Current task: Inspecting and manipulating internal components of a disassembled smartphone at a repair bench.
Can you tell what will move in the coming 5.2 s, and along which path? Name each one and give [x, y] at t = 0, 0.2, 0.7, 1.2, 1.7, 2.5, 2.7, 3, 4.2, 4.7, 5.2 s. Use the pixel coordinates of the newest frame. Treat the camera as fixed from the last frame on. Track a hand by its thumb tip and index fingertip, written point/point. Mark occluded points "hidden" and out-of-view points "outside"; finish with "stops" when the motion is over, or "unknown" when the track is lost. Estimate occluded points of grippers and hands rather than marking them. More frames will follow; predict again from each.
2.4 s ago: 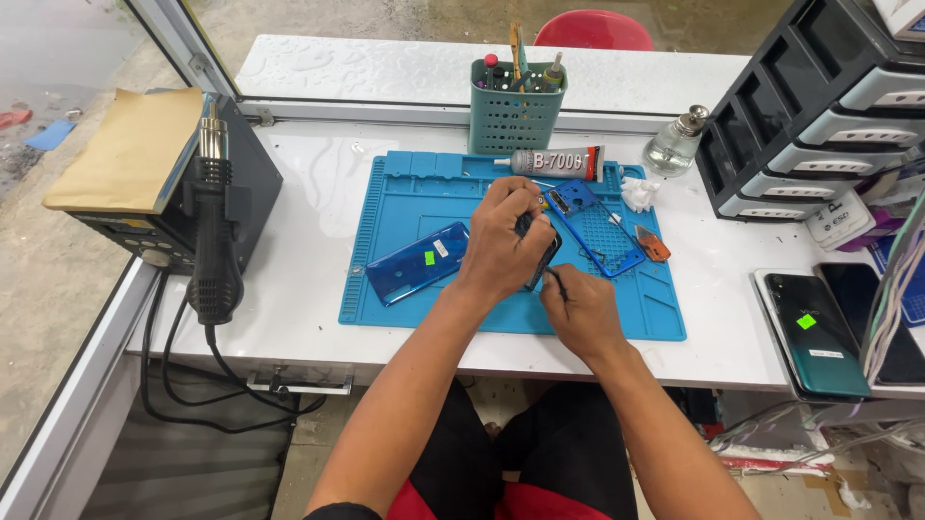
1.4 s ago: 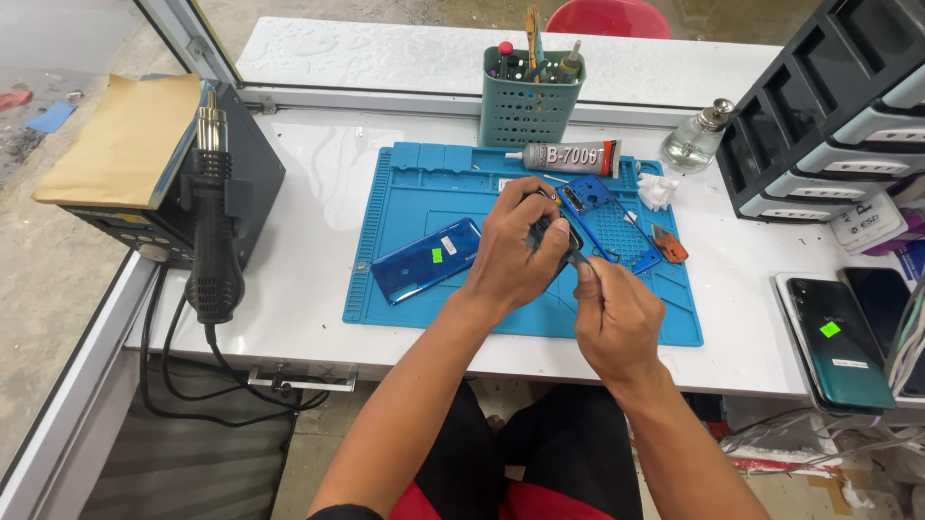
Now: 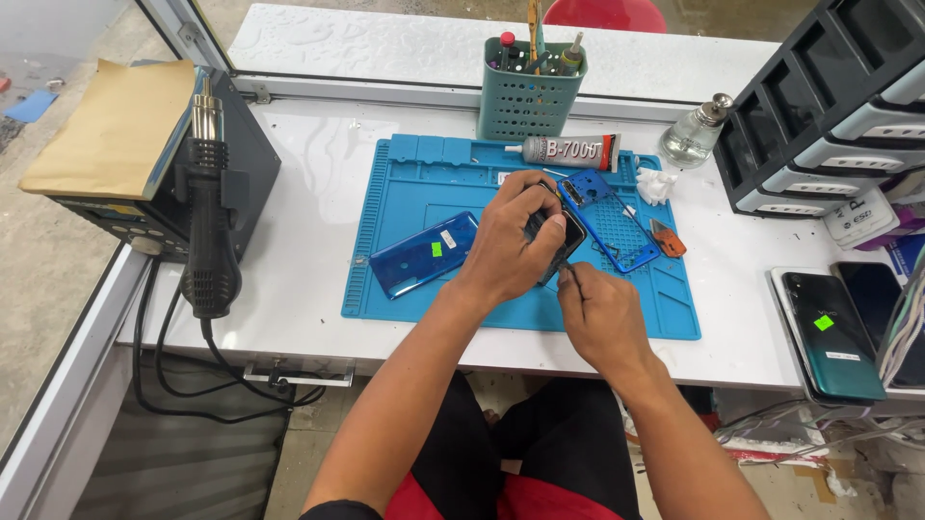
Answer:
smartphone chassis with exposed circuit board: [546, 235] [548, 235] [560, 225] [575, 225] [585, 233] [571, 227] [569, 233] [564, 233] [556, 237] [547, 243] [546, 243]
black phone display panel with flex cable: [565, 235] [567, 235] [577, 218] [595, 220] [608, 229] [592, 223] [592, 226] [588, 226] [577, 230] [569, 234] [570, 234]
thin flat metal pry tool: [569, 276] [566, 279] [577, 282] [586, 288] [591, 293] [569, 288] [576, 298] [578, 299] [562, 307] [568, 313] [568, 300]
left hand: [559, 213]/[558, 221] [565, 219]/[555, 221] [596, 238]/[561, 214] [612, 241]/[580, 212] [611, 255]/[597, 223] [596, 246]/[579, 221] [586, 255]/[577, 219] [576, 259]/[577, 221] [568, 254]/[559, 227] [562, 259]/[555, 236] [564, 260]/[551, 236]
right hand: [570, 273]/[568, 298] [568, 277]/[572, 298] [573, 267]/[578, 297] [577, 270]/[580, 298] [583, 283]/[590, 313] [565, 287]/[568, 308] [571, 286]/[572, 312] [574, 283]/[573, 312] [556, 296]/[567, 322] [560, 298]/[562, 323] [569, 297]/[565, 319]

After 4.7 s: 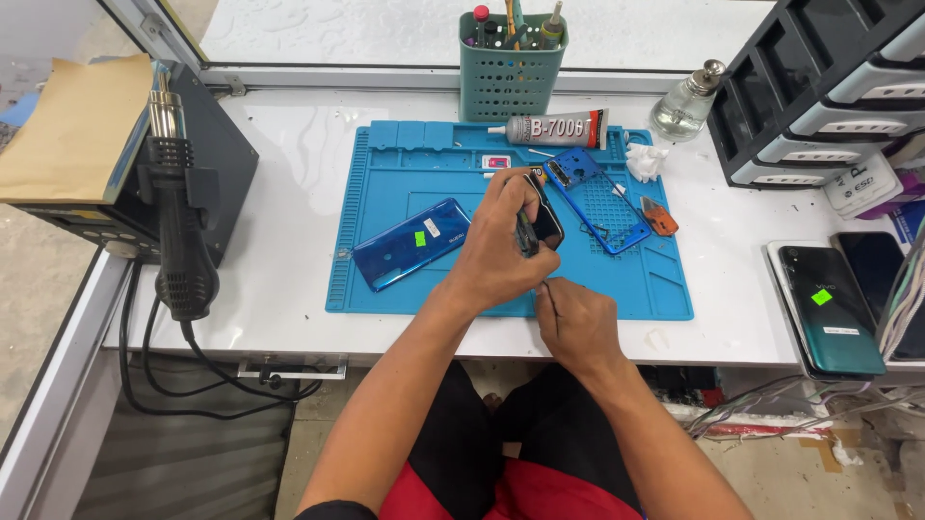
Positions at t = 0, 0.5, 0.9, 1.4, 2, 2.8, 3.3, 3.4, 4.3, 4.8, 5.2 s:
smartphone chassis with exposed circuit board: [525, 230] [524, 230] [526, 226] [536, 225] [541, 218] [512, 218] [522, 221] [518, 221] [516, 232] [507, 226] [526, 219]
black phone display panel with flex cable: [546, 220] [547, 219] [549, 213] [559, 212] [564, 205] [534, 221] [541, 218] [538, 217] [555, 228] [569, 226] [581, 216]
thin flat metal pry tool: [551, 300] [550, 287] [550, 288] [559, 293] [552, 288] [628, 277] [624, 284] stops
left hand: [541, 245]/[532, 222] [543, 246]/[527, 223] [545, 240]/[528, 213] [554, 242]/[542, 209] [558, 236]/[544, 205] [530, 238]/[526, 205] [535, 244]/[537, 212] [537, 247]/[534, 216] [536, 260]/[550, 196] [541, 256]/[514, 182] [542, 256]/[513, 182]
right hand: [545, 284]/[549, 310] [554, 283]/[551, 306] [556, 276]/[556, 293] [557, 267]/[560, 296] [555, 281]/[563, 303] [645, 296]/[653, 283] [525, 256]/[517, 249] [530, 255]/[518, 254] [546, 244]/[555, 278] [563, 250]/[553, 195] [559, 244]/[550, 195]

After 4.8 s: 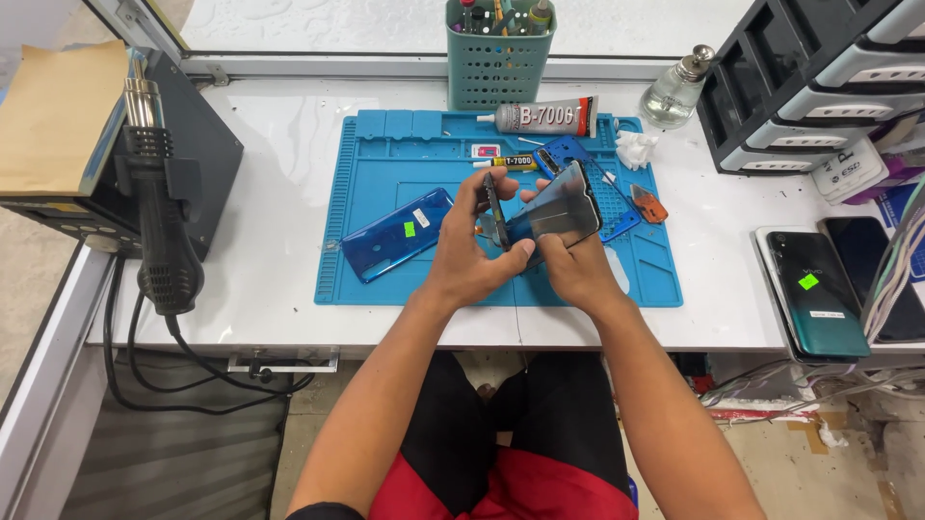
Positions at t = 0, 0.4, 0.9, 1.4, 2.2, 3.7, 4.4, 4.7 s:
smartphone chassis with exposed circuit board: [494, 214] [514, 207] [446, 205] [444, 207] [474, 221] [501, 217] [466, 212] [465, 215]
black phone display panel with flex cable: [558, 214] [569, 204] [560, 232] [575, 240] [548, 249] [567, 203] [609, 202] [726, 190]
left hand: [529, 245]/[502, 169] [531, 244]/[501, 170] [440, 210]/[458, 172] [429, 206]/[458, 173] [497, 233]/[508, 209] [517, 243]/[525, 210] [456, 218]/[490, 182] [408, 201]/[505, 186]
right hand: [552, 238]/[541, 183] [548, 233]/[539, 182] [529, 248]/[542, 200] [544, 254]/[563, 206] [514, 258]/[532, 221] [543, 243]/[538, 197] [579, 212]/[582, 183] [702, 184]/[710, 163]

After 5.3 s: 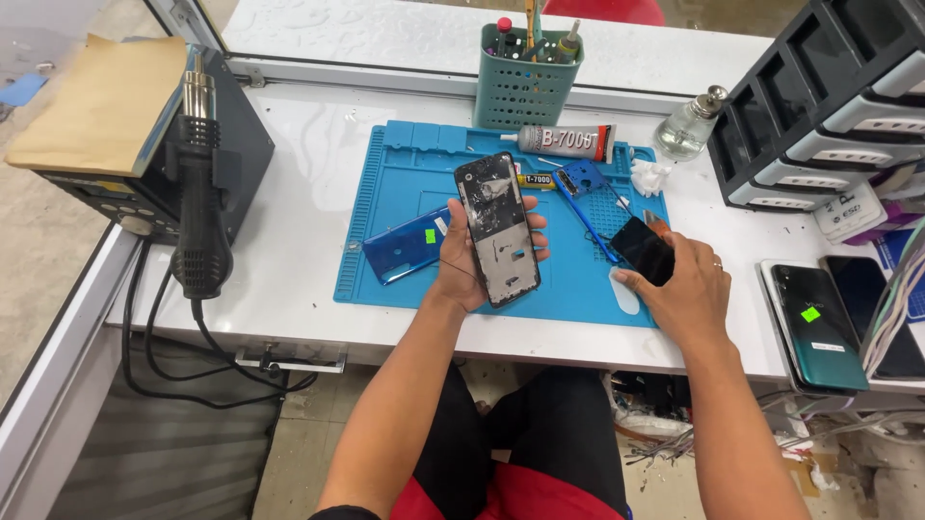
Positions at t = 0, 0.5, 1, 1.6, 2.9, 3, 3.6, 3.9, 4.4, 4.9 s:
smartphone chassis with exposed circuit board: [497, 228] [495, 230] [523, 210] [510, 229] [519, 234] [517, 233] [516, 233] [513, 235] [510, 235] [507, 231]
black phone display panel with flex cable: [650, 257] [668, 273] stops
left hand: [449, 200]/[536, 199] [446, 200]/[532, 200] [485, 192]/[514, 192] [513, 245]/[519, 205] [503, 247]/[547, 209] [503, 247]/[547, 210] [508, 254]/[546, 213] [506, 255]/[548, 216] [511, 262]/[540, 217] [509, 258]/[533, 211]
right hand: [615, 269]/[669, 237] [550, 287]/[554, 272] [548, 265]/[559, 252] [545, 262]/[541, 259] [553, 265]/[558, 238] [553, 265]/[558, 239] [555, 262]/[555, 238] [549, 265]/[552, 250] [544, 273]/[548, 253] [547, 277]/[549, 259]

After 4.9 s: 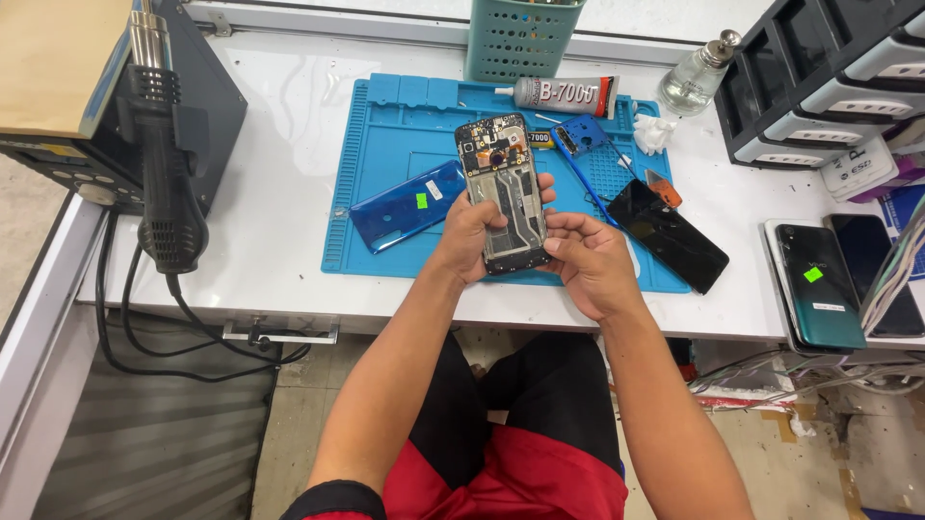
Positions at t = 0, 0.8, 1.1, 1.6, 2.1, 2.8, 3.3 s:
smartphone chassis with exposed circuit board: [503, 194] [506, 223] [514, 243] [512, 241] [520, 242] [534, 178] [536, 186]
left hand: [506, 224]/[531, 172] [511, 232]/[494, 145] [524, 280]/[529, 208] [528, 280]/[531, 208] [527, 276]/[550, 203] [548, 185]/[543, 182] [549, 180]/[544, 181]
right hand: [546, 243]/[548, 224] [560, 219]/[546, 210] [559, 211]/[540, 206] [618, 227]/[611, 210] [583, 244]/[576, 210] [551, 254]/[571, 233] [578, 245]/[564, 230]

